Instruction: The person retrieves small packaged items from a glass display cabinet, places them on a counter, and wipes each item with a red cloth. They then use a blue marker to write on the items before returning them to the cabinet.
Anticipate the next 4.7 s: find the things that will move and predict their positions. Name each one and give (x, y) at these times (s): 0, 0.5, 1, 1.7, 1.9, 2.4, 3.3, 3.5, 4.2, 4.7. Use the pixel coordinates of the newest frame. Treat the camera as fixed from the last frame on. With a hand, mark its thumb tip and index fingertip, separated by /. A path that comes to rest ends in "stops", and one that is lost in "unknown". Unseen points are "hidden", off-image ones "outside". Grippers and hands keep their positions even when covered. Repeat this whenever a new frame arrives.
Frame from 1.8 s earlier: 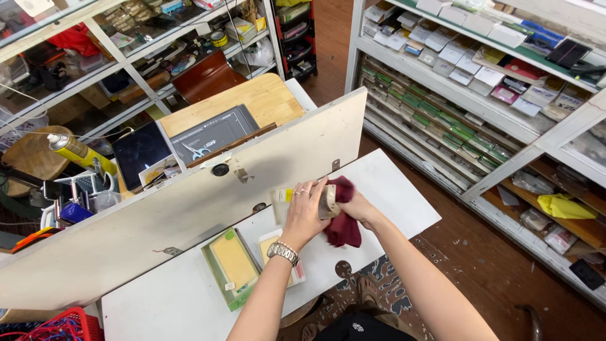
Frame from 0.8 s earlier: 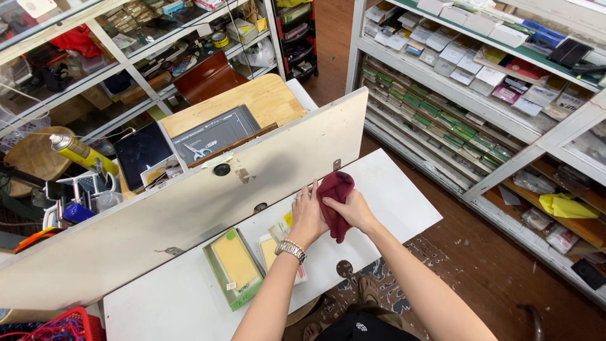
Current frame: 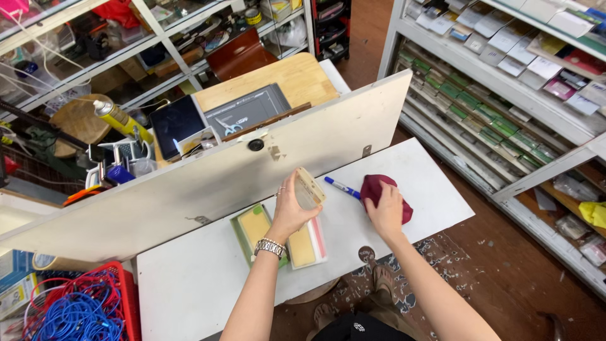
dark red cloth: (381, 194) (386, 211) stops
clear plastic box with yellow sticker: (307, 192) (258, 218) (240, 234) (295, 245) (296, 246) (304, 266) stops
stack of yellow and pink packets: (305, 243) (305, 243) (282, 244) (334, 218) (343, 211) (332, 204) (330, 215) (311, 222) (301, 229) (312, 231)
left hand: (320, 209)/(294, 170) (289, 226)/(253, 195) (276, 236)/(241, 206) (319, 266)/(337, 228) (343, 246)/(335, 217) (323, 207)/(335, 203) (309, 214)/(319, 208) (313, 217)/(313, 206) (301, 217)/(305, 205) (307, 222)/(310, 211)
right hand: (367, 201)/(382, 183) (300, 249)/(324, 221) (291, 248)/(312, 231) (348, 221)/(357, 208) (355, 212)/(358, 200) (348, 200)/(348, 195) (359, 202)/(353, 195) (342, 213)/(335, 204) (345, 212)/(334, 204) (352, 212)/(342, 202)

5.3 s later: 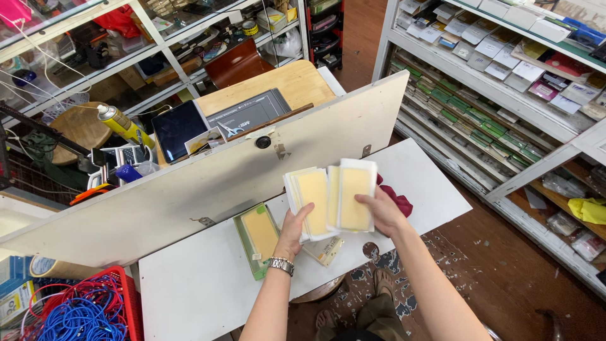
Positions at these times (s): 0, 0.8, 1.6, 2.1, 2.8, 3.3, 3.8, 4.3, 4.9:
clear plastic box with yellow sticker: (320, 246) (320, 246) (320, 246) (320, 246) (320, 246) (320, 246) (320, 246) (320, 246) (315, 225)
stack of yellow and pink packets: (332, 199) (329, 202) (330, 204) (340, 207) (356, 207) (347, 208) (334, 217) (314, 214) (342, 204)
left hand: (312, 205)/(315, 197) (310, 199)/(318, 194) (304, 201)/(311, 197) (309, 211)/(309, 203) (330, 206)/(331, 201) (328, 204)/(317, 203) (319, 205)/(333, 202) (291, 198)/(302, 192) (306, 242)/(315, 220)
right hand: (356, 196)/(352, 183) (347, 200)/(340, 193) (350, 202)/(340, 196) (373, 202)/(356, 194) (370, 201)/(358, 199) (354, 203)/(342, 196) (325, 171)/(317, 161) (335, 190)/(322, 184) (349, 202)/(346, 192)

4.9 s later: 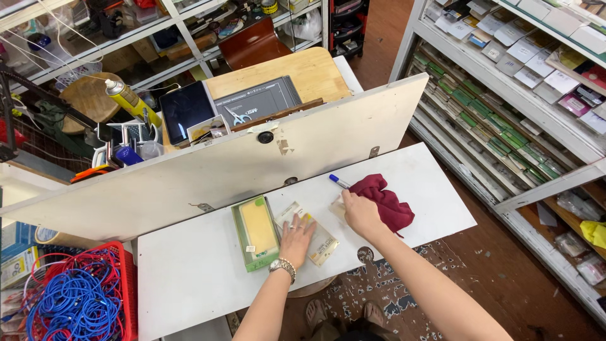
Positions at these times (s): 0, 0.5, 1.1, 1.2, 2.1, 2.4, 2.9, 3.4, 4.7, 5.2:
clear plastic box with yellow sticker: (309, 233) (313, 223) (339, 227) (339, 235) (333, 269) (326, 260) (313, 246) (303, 234) (295, 184) (297, 210)
stack of yellow and pink packets: (341, 208) (353, 204) (363, 212) (361, 215) (347, 229) (330, 222) (320, 221) hidden hidden hidden
blue marker: (340, 182) (340, 182) (340, 182) (340, 182) (340, 182) (340, 182) (340, 182) (340, 182) (329, 172) (316, 185)
left hand: (301, 242)/(312, 221) (323, 241)/(336, 219) (340, 229)/(322, 197) (342, 232)/(321, 199) (347, 252)/(328, 215) (341, 244)/(317, 210) (336, 240)/(306, 206) (328, 232)/(302, 198) (302, 212)/(295, 199) (313, 217)/(297, 195)
right hand: (349, 207)/(347, 197) (358, 207)/(362, 196) (374, 211)/(379, 197) (372, 217)/(376, 202) (350, 224)/(353, 214) (328, 230)/(338, 214) (324, 220)/(329, 217) (319, 220)/(320, 209) (335, 186)/(330, 180) (314, 184)/(311, 171)

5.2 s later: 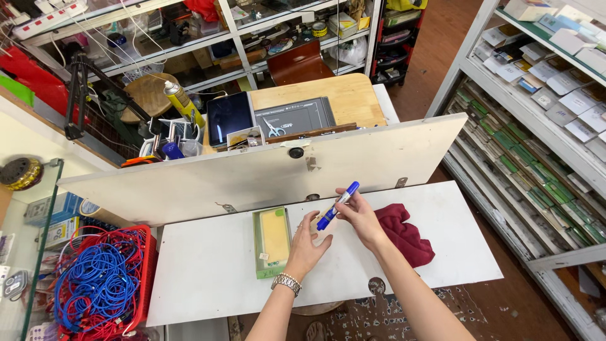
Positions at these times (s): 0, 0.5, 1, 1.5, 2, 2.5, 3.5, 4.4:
clear plastic box with yellow sticker: (316, 228) (317, 224) (318, 217) (323, 217) (322, 221) (322, 227) (323, 224) (318, 227)
blue marker: (338, 206) (337, 219) (328, 226) (328, 233) (329, 238) (346, 227) (361, 211) (332, 220)
small blue marker cap: hidden hidden hidden hidden (322, 234) (300, 231) (302, 227) (303, 227)
left hand: (330, 237)/(317, 212) (316, 229)/(320, 225) (318, 234)/(314, 212) (319, 235)/(321, 219) (319, 237)/(321, 224) (310, 229)/(309, 224) (318, 227)/(308, 233) (318, 228)/(310, 232)
right hand: (336, 204)/(335, 191) (338, 209)/(335, 201) (326, 232)/(332, 225) (322, 235)/(328, 227) (326, 244)/(333, 233) (328, 216)/(337, 210) (352, 202)/(342, 201) (322, 223)/(327, 221)

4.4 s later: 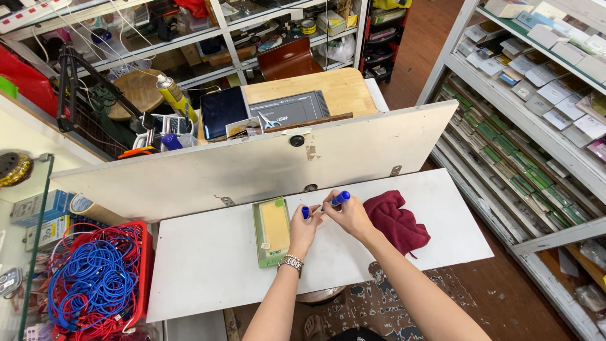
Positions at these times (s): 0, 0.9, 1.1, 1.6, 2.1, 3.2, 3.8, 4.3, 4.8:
clear plastic box with yellow sticker: (320, 210) (320, 210) (321, 211) (325, 211) (330, 224) (341, 232) stops
blue marker: (335, 201) (337, 201) (340, 199) (355, 191) (376, 199) (380, 200) (393, 225) (409, 209) (409, 198)
small blue marker cap: (305, 212) (305, 212) (306, 212) (304, 213) (327, 245) (360, 217) hidden hidden hidden
large blue marker cap: hidden hidden hidden hidden hidden hidden (375, 215) (394, 224) (329, 227)
left hand: (319, 212)/(311, 217) (319, 212)/(311, 218) (319, 213)/(311, 218) (317, 211)/(310, 218) (328, 247)/(327, 236) (364, 223)/(356, 220) (378, 222)/(376, 210) (399, 232)/(383, 232) (339, 227)/(331, 232)
right hand: (325, 205)/(329, 204) (325, 203)/(331, 203) (328, 201)/(331, 201) (343, 187)/(342, 193) (370, 192)/(363, 205) (365, 201)/(366, 214) (382, 205)/(390, 236) (416, 183)/(412, 202) (427, 190)/(411, 192)

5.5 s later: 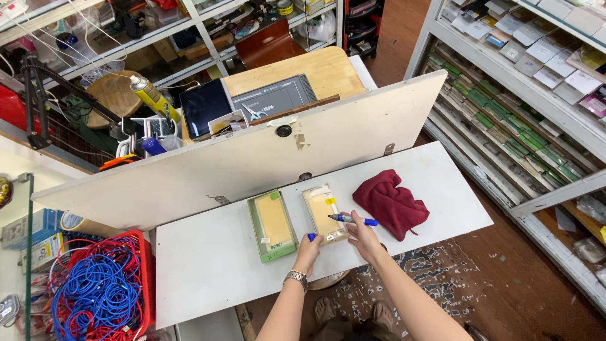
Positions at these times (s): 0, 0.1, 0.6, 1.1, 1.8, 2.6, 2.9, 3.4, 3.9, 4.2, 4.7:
clear plastic box with yellow sticker: (325, 214) (323, 210) (320, 195) (320, 180) (312, 176) (314, 177) (313, 177) (314, 188) (314, 202) stops
blue marker: (352, 220) (353, 215) (357, 181) (363, 163) (334, 164) (336, 165) (332, 167) (364, 163) (380, 180) (386, 179) (376, 185)
large blue marker cap: (312, 237) (309, 232) (302, 202) (305, 186) (301, 181) (301, 181) (301, 180) (310, 200) (320, 206) (340, 195) (361, 201)
left hand: (322, 235)/(320, 238) (319, 232)/(315, 234) (318, 201)/(304, 201) (316, 187)/(309, 186) (313, 180)/(309, 180) (313, 180)/(309, 178) (313, 180)/(309, 179) (318, 199)/(314, 194) (336, 206)/(329, 206) (353, 197)/(347, 195) (368, 208)/(357, 207)
right hand: (355, 212)/(344, 213) (354, 208)/(342, 209) (358, 172)/(345, 177) (361, 154)/(350, 160) (321, 168)/(326, 167) (321, 168)/(328, 168) (321, 171)/(328, 170) (352, 160)/(352, 170) (374, 176)/(366, 181) (380, 174)/(376, 176) (362, 192)/(364, 195)

